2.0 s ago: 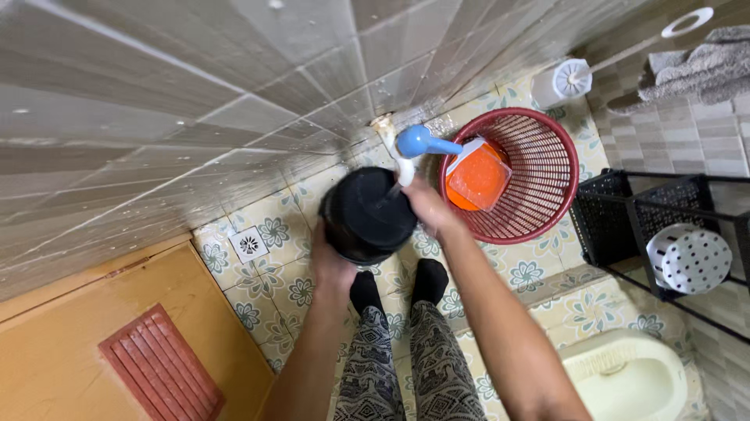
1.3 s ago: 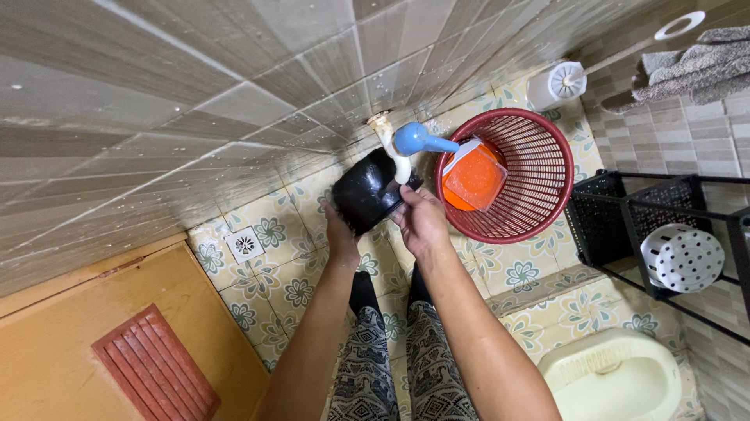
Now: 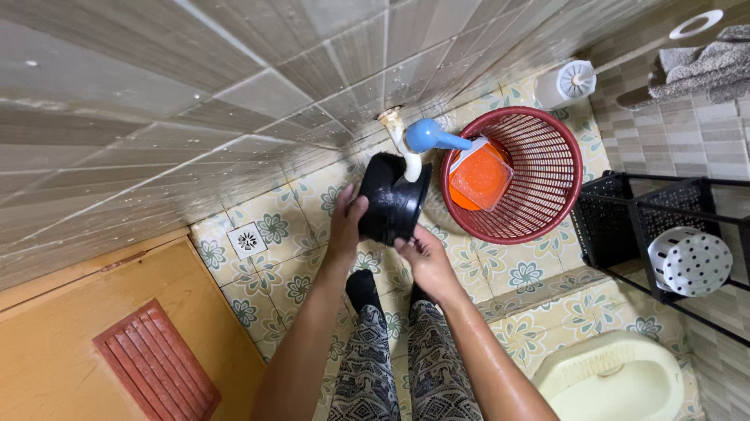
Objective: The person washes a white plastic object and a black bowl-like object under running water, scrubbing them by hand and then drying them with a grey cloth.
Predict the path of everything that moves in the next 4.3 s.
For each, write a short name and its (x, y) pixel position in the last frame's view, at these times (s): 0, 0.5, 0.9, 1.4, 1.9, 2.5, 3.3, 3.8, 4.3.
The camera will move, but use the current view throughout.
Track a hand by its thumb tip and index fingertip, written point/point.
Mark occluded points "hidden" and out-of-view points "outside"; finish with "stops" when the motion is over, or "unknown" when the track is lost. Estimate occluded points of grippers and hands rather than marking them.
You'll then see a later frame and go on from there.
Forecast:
black bowl-like pot: (391, 200) (395, 184) (409, 193) (402, 188) (383, 201) (395, 202) (386, 214) (385, 213) (376, 218)
left hand: (364, 200)/(357, 184) (358, 197)/(353, 185) (380, 207)/(357, 179) (390, 216)/(345, 184) (373, 227)/(337, 192) (390, 236)/(340, 197) (373, 226)/(333, 195) (378, 235)/(331, 203) (358, 216)/(335, 189)
right hand: (396, 236)/(391, 228) (395, 206)/(390, 193) (394, 246)/(383, 231) (403, 243)/(399, 234) (404, 252)/(393, 225) (384, 255)/(379, 259) (388, 266)/(369, 246) (377, 269)/(380, 269) (380, 283)/(367, 256)

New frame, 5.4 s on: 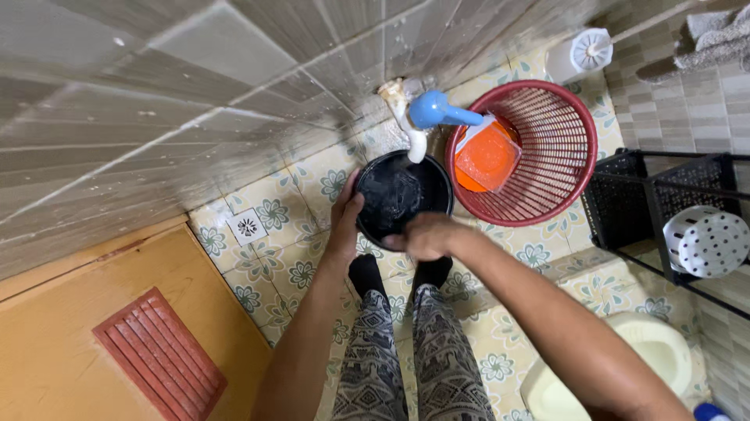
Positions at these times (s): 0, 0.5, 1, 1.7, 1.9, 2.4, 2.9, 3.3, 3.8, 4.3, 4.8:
black bowl-like pot: (402, 199) (395, 205) (392, 195) (400, 204) (406, 207) (386, 198) (372, 184) (407, 180) (400, 189) (382, 178) (407, 195)
left hand: (359, 194)/(358, 170) (360, 204)/(350, 181) (350, 203)/(344, 181) (359, 210)/(351, 182) (371, 213)/(358, 182) (368, 204)/(338, 178) (377, 192)/(352, 160) (427, 194)/(436, 157) (353, 159)/(369, 150) (386, 186)/(344, 159) (383, 176)/(381, 183)
right hand: (386, 234)/(398, 235) (407, 243)/(402, 228) (371, 230)/(381, 236) (387, 217)/(371, 200) (401, 222)/(406, 211) (376, 229)/(379, 227) (408, 162)/(393, 164) (456, 177)/(434, 168) (451, 176)/(427, 173) (436, 156)/(429, 152) (442, 159)/(433, 160)

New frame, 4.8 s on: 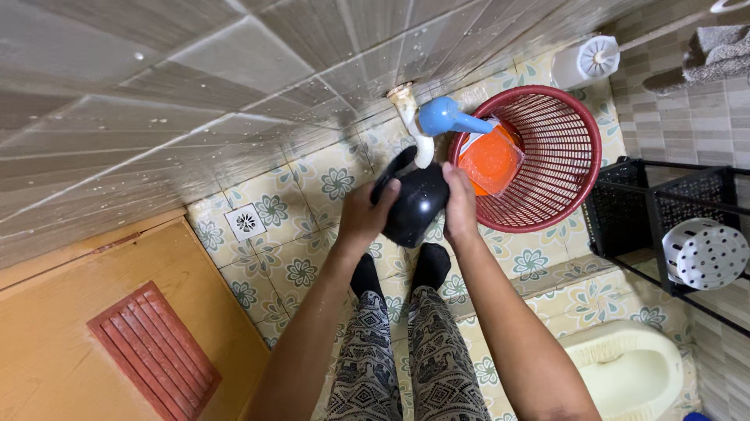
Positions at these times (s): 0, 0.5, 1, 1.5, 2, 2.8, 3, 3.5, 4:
black bowl-like pot: (411, 199) (406, 203) (388, 177) (382, 172) (419, 189) (407, 189) (413, 205) (358, 190) (425, 191)
left hand: (389, 180)/(386, 186) (398, 210)/(392, 225) (341, 177)/(361, 166) (349, 195)/(356, 182) (375, 188)/(386, 180) (385, 193)/(355, 172) (370, 198)/(362, 188) (308, 198)/(337, 183) (393, 161)/(398, 153)
right hand: (448, 165)/(439, 165) (384, 152)/(392, 157) (435, 158)/(431, 155) (411, 171)/(415, 152) (468, 187)/(453, 175) (456, 193)/(443, 183) (463, 196)/(453, 186) (381, 160)/(389, 146) (464, 186)/(450, 178)

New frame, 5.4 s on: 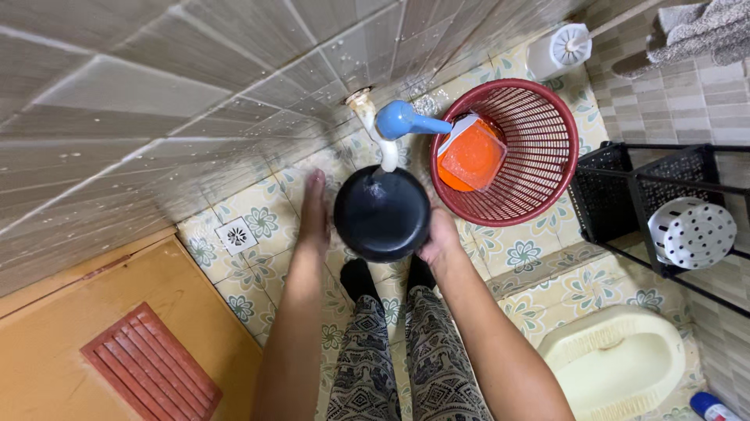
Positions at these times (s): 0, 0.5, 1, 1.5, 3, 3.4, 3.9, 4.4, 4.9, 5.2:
black bowl-like pot: (382, 214) (362, 225) (331, 261) outside hidden hidden hidden hidden hidden hidden
blue tap handle: (405, 122) (405, 122) (393, 114) (392, 129) stops
left hand: (316, 176)/(320, 171) (314, 208)/(328, 227) (300, 261)/(320, 262) outside outside unknown
right hand: (423, 195)/(404, 192) (416, 150)/(449, 108) (375, 165)/(432, 118) outside unknown

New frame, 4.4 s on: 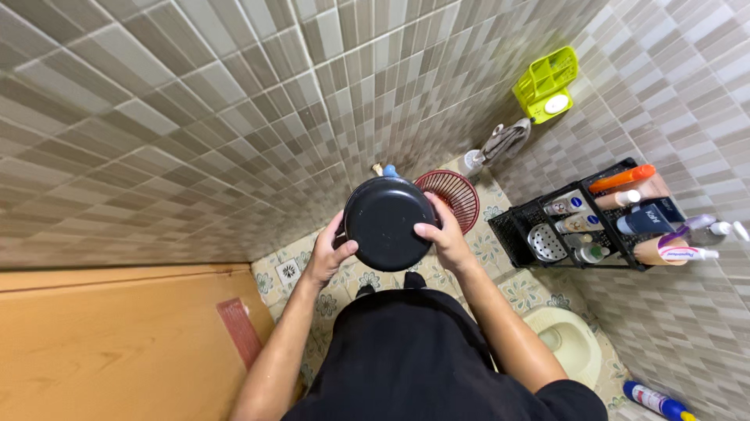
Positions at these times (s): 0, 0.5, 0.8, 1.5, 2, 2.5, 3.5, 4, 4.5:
black bowl-like pot: (389, 223) (395, 231) (393, 234) (400, 255) (403, 211) (401, 222) (395, 230) (400, 239) (419, 226)
left hand: (356, 250)/(354, 205) (358, 260)/(353, 214) (341, 227)/(359, 219) (375, 259)/(366, 207) (369, 224)/(360, 192) (359, 245)/(356, 207) (355, 241)/(353, 222) (379, 265)/(361, 208) (395, 225)/(397, 220)
right hand: (420, 233)/(420, 196) (429, 246)/(428, 202) (413, 237)/(419, 201) (424, 243)/(418, 232) (417, 235)/(441, 189) (436, 225)/(436, 193) (420, 230)/(444, 207) (433, 252)/(434, 207) (504, 163)/(511, 158)

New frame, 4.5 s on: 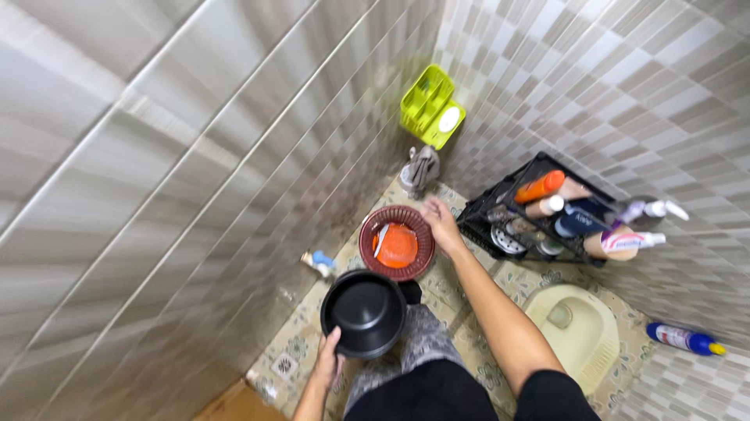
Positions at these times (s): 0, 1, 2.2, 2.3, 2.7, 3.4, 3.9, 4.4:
black bowl-like pot: (364, 312) (382, 269) (495, 376) (504, 379) (514, 400) (499, 391) (495, 393) (488, 395)
grey cloth: (423, 167) (434, 201) (491, 354) (480, 356) (502, 374) (476, 388) (492, 395) (475, 392)
left hand: (337, 329)/(341, 313) (356, 272)/(353, 261) (475, 379)/(464, 323) (484, 384)/(472, 324) (494, 406)/(482, 335) (484, 379)/(478, 331) (490, 383)/(480, 326) (499, 387)/(475, 325)
right hand: (421, 208)/(428, 193) (443, 203)/(440, 202) (454, 369)/(452, 359) (456, 369)/(447, 357) (473, 401)/(481, 375) outside/(454, 399) outside/(484, 412) outside/(457, 406)

